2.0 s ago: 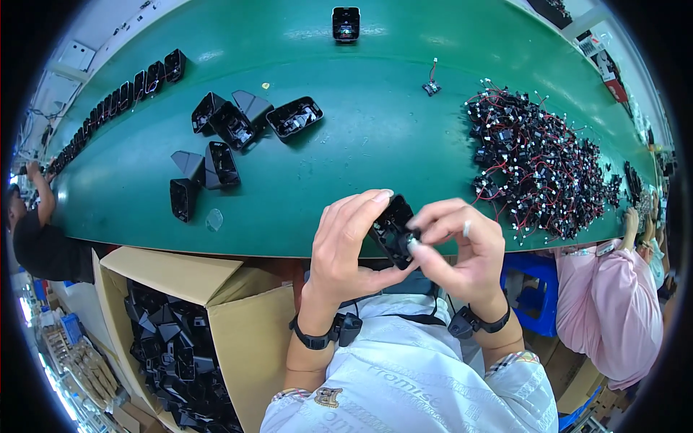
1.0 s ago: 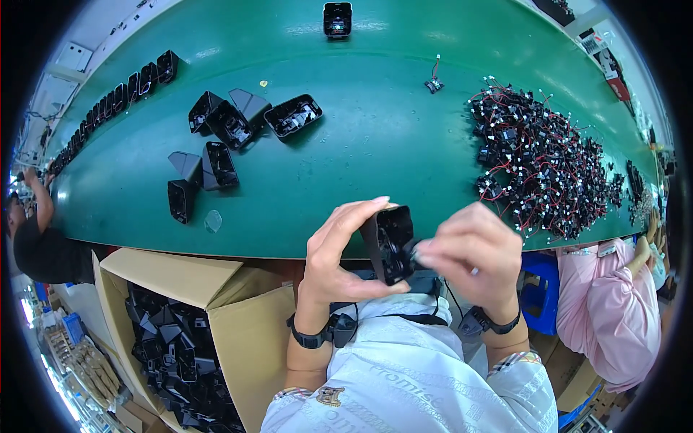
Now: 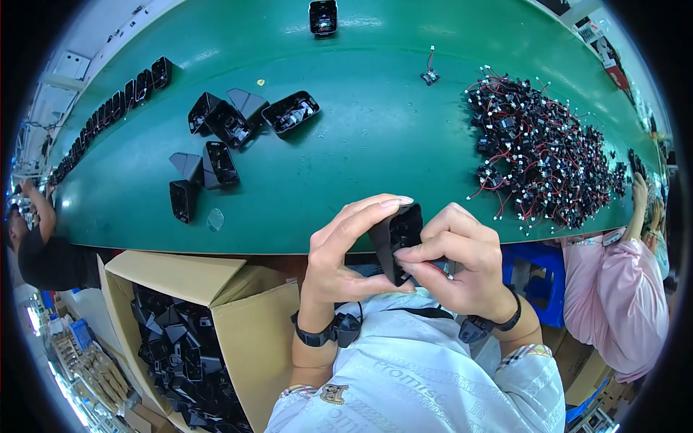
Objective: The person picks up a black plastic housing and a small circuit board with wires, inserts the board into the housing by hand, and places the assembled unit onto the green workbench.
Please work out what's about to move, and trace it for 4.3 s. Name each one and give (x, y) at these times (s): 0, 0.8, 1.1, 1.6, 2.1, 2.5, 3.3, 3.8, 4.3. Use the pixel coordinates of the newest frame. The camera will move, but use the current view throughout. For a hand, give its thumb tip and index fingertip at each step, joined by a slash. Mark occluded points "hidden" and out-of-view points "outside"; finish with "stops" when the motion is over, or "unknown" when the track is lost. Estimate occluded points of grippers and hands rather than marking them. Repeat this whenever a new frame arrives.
black plastic housing: (396, 242) (391, 235) (385, 237) (380, 242) (388, 242) (387, 249) (397, 228) (254, 29) (306, 8)
black plastic housing: (290, 113) (290, 113) (290, 113) (290, 113) (290, 113) (290, 113) (290, 113) (290, 113) (304, 109)
left hand: (414, 286)/(396, 204) (410, 271)/(396, 195) (409, 290)/(389, 193) (395, 302)/(369, 201) (396, 305)/(372, 205) (402, 302)/(387, 213) (420, 245)/(392, 187) (312, 171)/(278, 143) (318, 134)/(300, 110)
right hand: (408, 266)/(404, 257) (406, 252)/(407, 245) (401, 255)/(401, 245) (422, 266)/(429, 256) (410, 262)/(412, 254) (411, 272)/(417, 265) (438, 239)/(416, 243) (350, 62)/(367, 44) (323, 42)/(341, 27)

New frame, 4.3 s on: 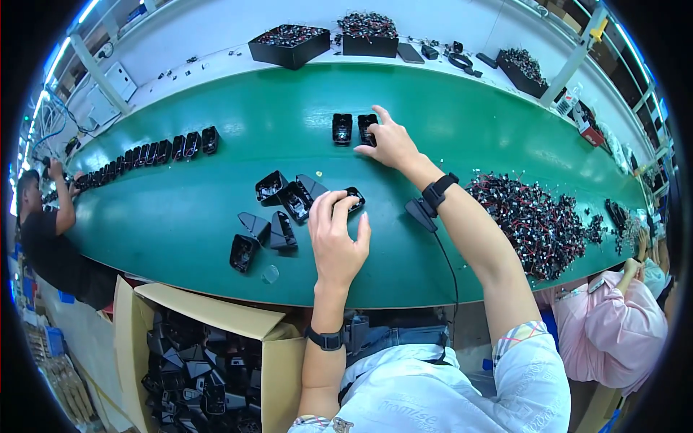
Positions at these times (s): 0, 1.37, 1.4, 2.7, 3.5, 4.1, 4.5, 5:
black plastic housing: (368, 129) (365, 147) stops
black plastic housing: (353, 200) (391, 274) (391, 276) (401, 299) (394, 300) (396, 303) (401, 300) (399, 297)
small circuit board with wires: hidden (416, 252) (418, 253) (413, 302) (406, 312) (400, 317) (409, 315) (399, 312)
left hand: (362, 219)/(354, 200) (404, 288)/(378, 260) (408, 294)/(381, 259) (407, 324)/(400, 271) (398, 333)/(399, 274) (384, 317)/(406, 273) (406, 315)/(411, 272) (388, 301)/(407, 272)
right hand: (360, 147)/(373, 136) (422, 252)/(423, 247) (422, 255)/(423, 250) (421, 300)/(420, 296) (413, 316)/(409, 309) (406, 321)/(411, 314) (417, 317)/(416, 311) (411, 320)/(410, 308)

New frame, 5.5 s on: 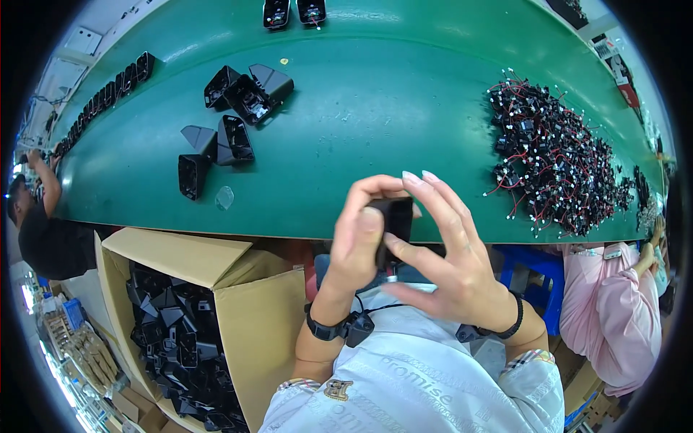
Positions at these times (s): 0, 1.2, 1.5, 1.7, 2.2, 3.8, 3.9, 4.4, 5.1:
black plastic housing: (392, 227) (280, 209) (320, 206) (345, 218) (468, 250) (468, 310) (468, 309) (427, 262) (290, 184)
left hand: (373, 216)/(396, 180) (310, 170)/(360, 147) (318, 178)/(366, 154) (334, 192)/(371, 163) (486, 273)/(465, 200) (484, 326)/(479, 265) (484, 327)/(476, 266) (465, 277)/(434, 217) (346, 166)/(396, 145)
right hand: (394, 282)/(396, 245) (375, 229)/(369, 207) (380, 227)/(376, 217) (387, 231)/(388, 226) (478, 233)/(470, 210) (494, 294)/(507, 280) (489, 294)/(509, 275) (445, 273)/(510, 233) (392, 200)/(378, 110)

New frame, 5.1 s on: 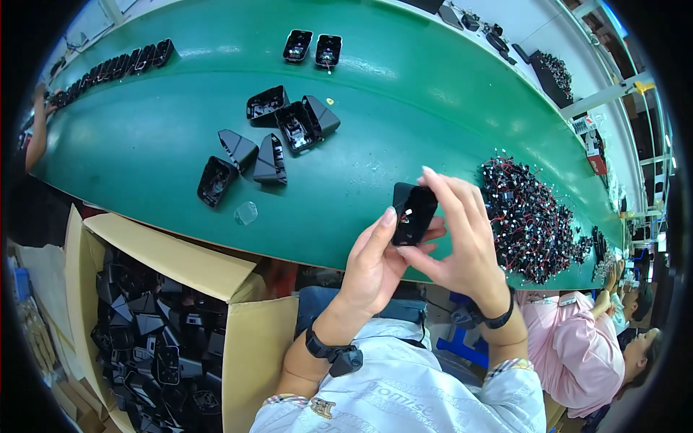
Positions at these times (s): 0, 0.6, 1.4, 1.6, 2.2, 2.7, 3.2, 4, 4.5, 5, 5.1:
black plastic housing: (413, 213) (367, 55) (388, 55) stops
black plastic housing: (321, 115) (321, 115) (331, 126) (388, 161) (412, 203) (411, 219) (415, 210) stops
small circuit board with wires: hidden hidden hidden hidden (468, 168) (438, 221) (430, 214) (443, 264) (433, 268) (443, 252) (438, 251)
left hand: (384, 209)/(418, 199) (382, 222)/(378, 199) (360, 162)/(346, 140) (398, 194)/(395, 170) (394, 223)/(403, 181) (393, 231)/(399, 193) (412, 219)/(421, 209) (440, 271)/(440, 223) (437, 251)/(440, 235) (405, 236)/(385, 200) (398, 245)/(375, 187)
right hand: (411, 242)/(427, 173) (361, 84)/(365, 48) (480, 195)/(483, 174) (478, 180)/(475, 172) (472, 173)/(471, 168) (456, 206)/(457, 205) (471, 203)/(465, 203) (446, 279)/(446, 259) (429, 284)/(437, 274) (441, 259)/(450, 257) (439, 257)/(448, 254)

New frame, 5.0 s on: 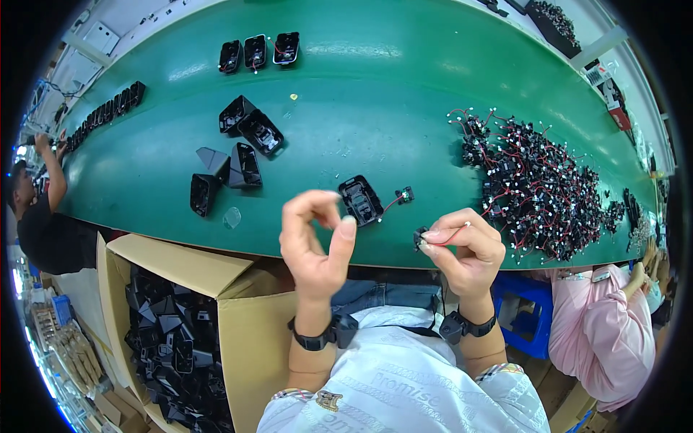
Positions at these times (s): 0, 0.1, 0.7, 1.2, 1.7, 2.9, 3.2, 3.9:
black plastic housing: (361, 200) (361, 200) (360, 257) (362, 261) (369, 260) (382, 248) (463, 209) (426, 53)
small circuit board with wires: (421, 238) (416, 237) (390, 244) (392, 259) (370, 278) (379, 264) hidden hidden
left hand: (368, 226)/(344, 190) (375, 233)/(336, 177) (367, 275)/(368, 211) (320, 239)/(368, 212) (332, 245)/(377, 224) (334, 205)/(384, 205) (384, 244)/(387, 209) (362, 212)/(365, 204)
right hand: (421, 245)/(429, 243) (419, 243)/(427, 239) (396, 245)/(402, 238) (388, 269)/(398, 262) (384, 279)/(395, 275) (384, 284)/(389, 261) (510, 224)/(445, 173) (428, 74)/(431, 61)

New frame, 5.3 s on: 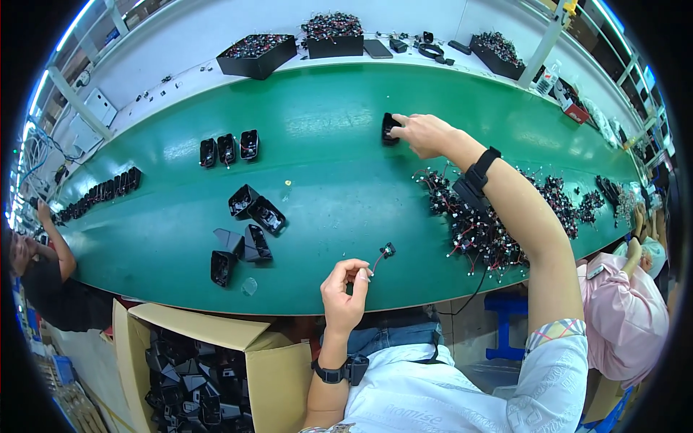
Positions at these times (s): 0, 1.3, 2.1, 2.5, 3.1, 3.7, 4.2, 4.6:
black plastic housing: (390, 129) (382, 131) (402, 183) (397, 248) (379, 114) (374, 119) stops
black plastic housing: (243, 200) (243, 200) (243, 200) (243, 200) (243, 200) (243, 200) (254, 194) (341, 220)
black plastic housing: (267, 215) (267, 215) (267, 215) (267, 215) (267, 215) (267, 215) (278, 238) (286, 255)
left hand: (362, 269)/(364, 264) (364, 272)/(366, 267) (364, 269)/(355, 253) (420, 284)/(378, 232) (338, 253)/(328, 234) (318, 244)/(310, 232) (285, 219)/(271, 193) (344, 230)/(344, 207)
right hand: (414, 142)/(398, 135) (393, 145)/(385, 137) (439, 183)/(404, 178) (433, 252)/(397, 253) (387, 131)/(384, 123) (392, 130)/(386, 111) (431, 184)/(429, 172) (428, 183)/(429, 170)

